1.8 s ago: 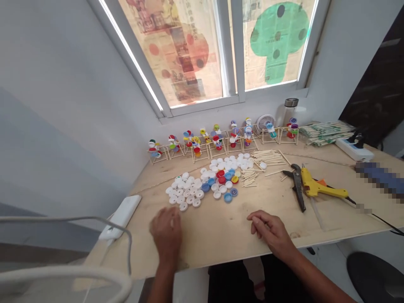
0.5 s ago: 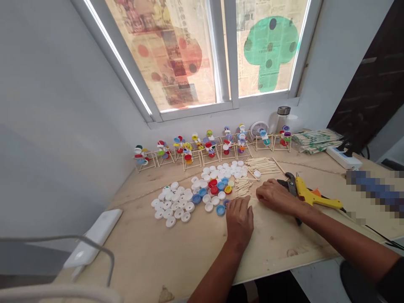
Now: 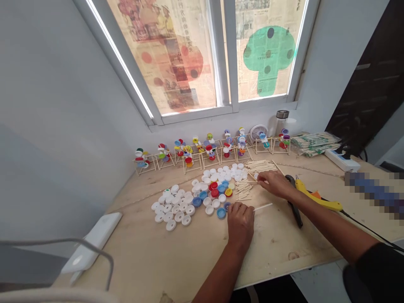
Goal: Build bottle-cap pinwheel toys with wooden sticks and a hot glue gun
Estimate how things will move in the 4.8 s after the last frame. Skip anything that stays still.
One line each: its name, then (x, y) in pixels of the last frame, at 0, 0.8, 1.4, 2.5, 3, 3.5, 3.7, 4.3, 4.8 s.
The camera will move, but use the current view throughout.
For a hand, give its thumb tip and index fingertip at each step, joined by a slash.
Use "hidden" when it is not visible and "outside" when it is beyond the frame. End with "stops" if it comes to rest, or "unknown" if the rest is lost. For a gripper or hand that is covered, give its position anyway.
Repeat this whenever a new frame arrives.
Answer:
wooden stick triangle: hidden hidden (236, 213) (217, 236) (205, 239) (170, 243) (169, 246) stops
left hand: (252, 211)/(255, 213) (250, 213)/(252, 216) (240, 225)/(241, 219) (212, 245)/(218, 245) (196, 245)/(201, 243) (166, 250)/(166, 247) (165, 252)/(158, 249) (172, 258)/(169, 250) (227, 248)/(230, 243)
right hand: (261, 183)/(260, 186) (249, 172)/(251, 174) (242, 214)/(244, 216) (232, 231)/(228, 229) unknown

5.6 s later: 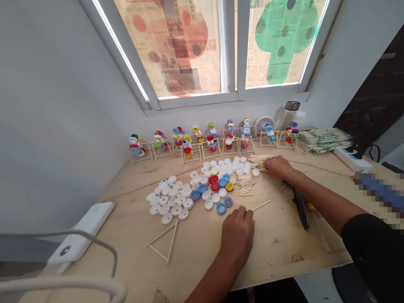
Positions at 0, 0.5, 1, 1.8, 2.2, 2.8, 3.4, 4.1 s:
thin wooden stick: (261, 205) (256, 194) (254, 209) (250, 253) (253, 260) (256, 259) (235, 237) (239, 237)
thin wooden stick: hidden hidden (259, 182) (253, 246) (255, 253) (256, 252) (255, 225) (249, 229)
left hand: (247, 222)/(251, 221) (246, 200)/(248, 200) (252, 211)/(255, 206) (258, 253)/(263, 268) (259, 259)/(271, 276) (260, 259)/(266, 266) (233, 248)/(232, 237) (235, 246)/(234, 245)
right hand: (267, 168)/(267, 170) (267, 168)/(268, 171) (262, 184)/(262, 187) (247, 243)/(246, 244) (249, 245)/(247, 246) (253, 248)/(254, 250) (257, 231)/(256, 234) (250, 231)/(251, 233)

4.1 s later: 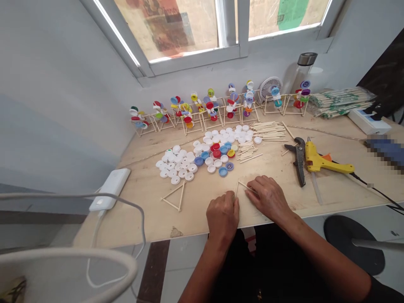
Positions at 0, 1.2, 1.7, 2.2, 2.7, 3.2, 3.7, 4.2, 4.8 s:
yellow hot glue gun: (317, 160) (317, 160) (317, 160) (316, 160) (329, 154) (272, 188) (262, 187) stops
right hand: (248, 189)/(249, 191) (248, 189)/(250, 193) (272, 181)/(268, 180) (325, 167)/(320, 156) (329, 164)/(329, 154) (268, 196)/(267, 198) (258, 192)/(263, 197) stops

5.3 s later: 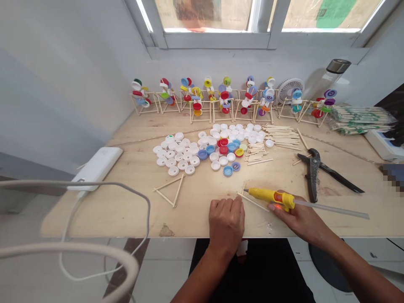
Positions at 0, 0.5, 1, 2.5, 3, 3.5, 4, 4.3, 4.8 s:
yellow hot glue gun: (278, 198) (296, 198) (352, 190) (328, 179) stops
thin wooden stick: (253, 202) (253, 202) (253, 202) (253, 202) (251, 197) (252, 195) (252, 195) (252, 194) (250, 192)
right hand: (270, 205)/(270, 206) (287, 205)/(278, 205) (342, 193)/(340, 183) (288, 204)/(283, 197) (256, 198)/(257, 205) (257, 195)/(258, 203) (256, 195)/(257, 203) (257, 196)/(256, 201) (256, 197)/(251, 194)

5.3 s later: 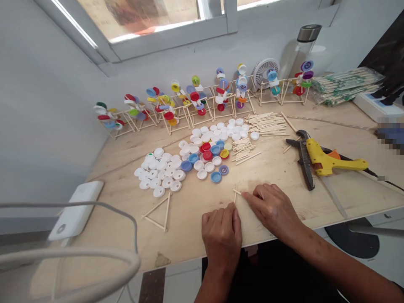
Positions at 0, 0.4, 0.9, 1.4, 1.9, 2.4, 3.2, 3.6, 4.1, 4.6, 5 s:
thin wooden stick: (235, 199) (235, 199) (238, 213) (236, 218) stops
thin wooden stick: (242, 194) (242, 195) (251, 201) stops
thin wooden stick: (248, 158) (248, 158) (248, 158) (248, 158) (248, 160) (254, 164) (245, 221) (246, 221) (250, 217) stops
left hand: (234, 211)/(235, 206) (234, 211)/(235, 207) (234, 217)/(235, 209) (226, 237)/(231, 219) (225, 234)/(232, 221) (226, 234)/(231, 220) (229, 234)/(234, 228) (229, 231)/(233, 234) stops
right hand: (249, 199)/(243, 196) (249, 199)/(244, 197) (263, 201)/(254, 194) (278, 213)/(267, 205) (261, 160)/(254, 159) (264, 162)/(264, 166) (262, 213)/(268, 221) (261, 212)/(265, 219) (277, 211)/(274, 214) (274, 214)/(270, 216) (273, 213)/(271, 216)

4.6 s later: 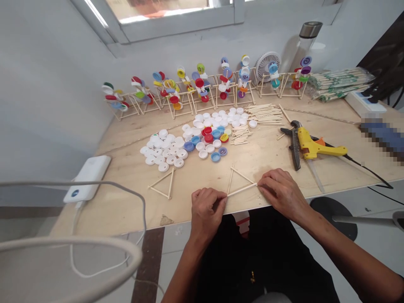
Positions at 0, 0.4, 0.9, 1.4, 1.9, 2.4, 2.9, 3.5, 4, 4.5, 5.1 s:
yellow hot glue gun: (309, 146) (309, 146) (309, 146) (309, 146) (309, 146) (309, 146) (307, 145) (317, 178) (304, 200) (291, 202) (290, 201)
left hand: (224, 198)/(227, 202) (225, 198)/(227, 201) (223, 200)/(227, 197) (223, 199)/(227, 196) (240, 192)/(242, 194) (241, 190)/(243, 194) (242, 190)/(242, 194) (242, 190)/(243, 194) (239, 187)/(240, 191) stops
right hand: (262, 186)/(259, 188) (262, 186)/(260, 188) (261, 186)/(260, 188) (263, 186)/(261, 188) (302, 164)/(298, 164) (321, 154)/(316, 150) (316, 152)/(310, 140) (304, 186)/(296, 177) (293, 208)/(287, 200) (282, 207)/(280, 203) (281, 206)/(278, 199)

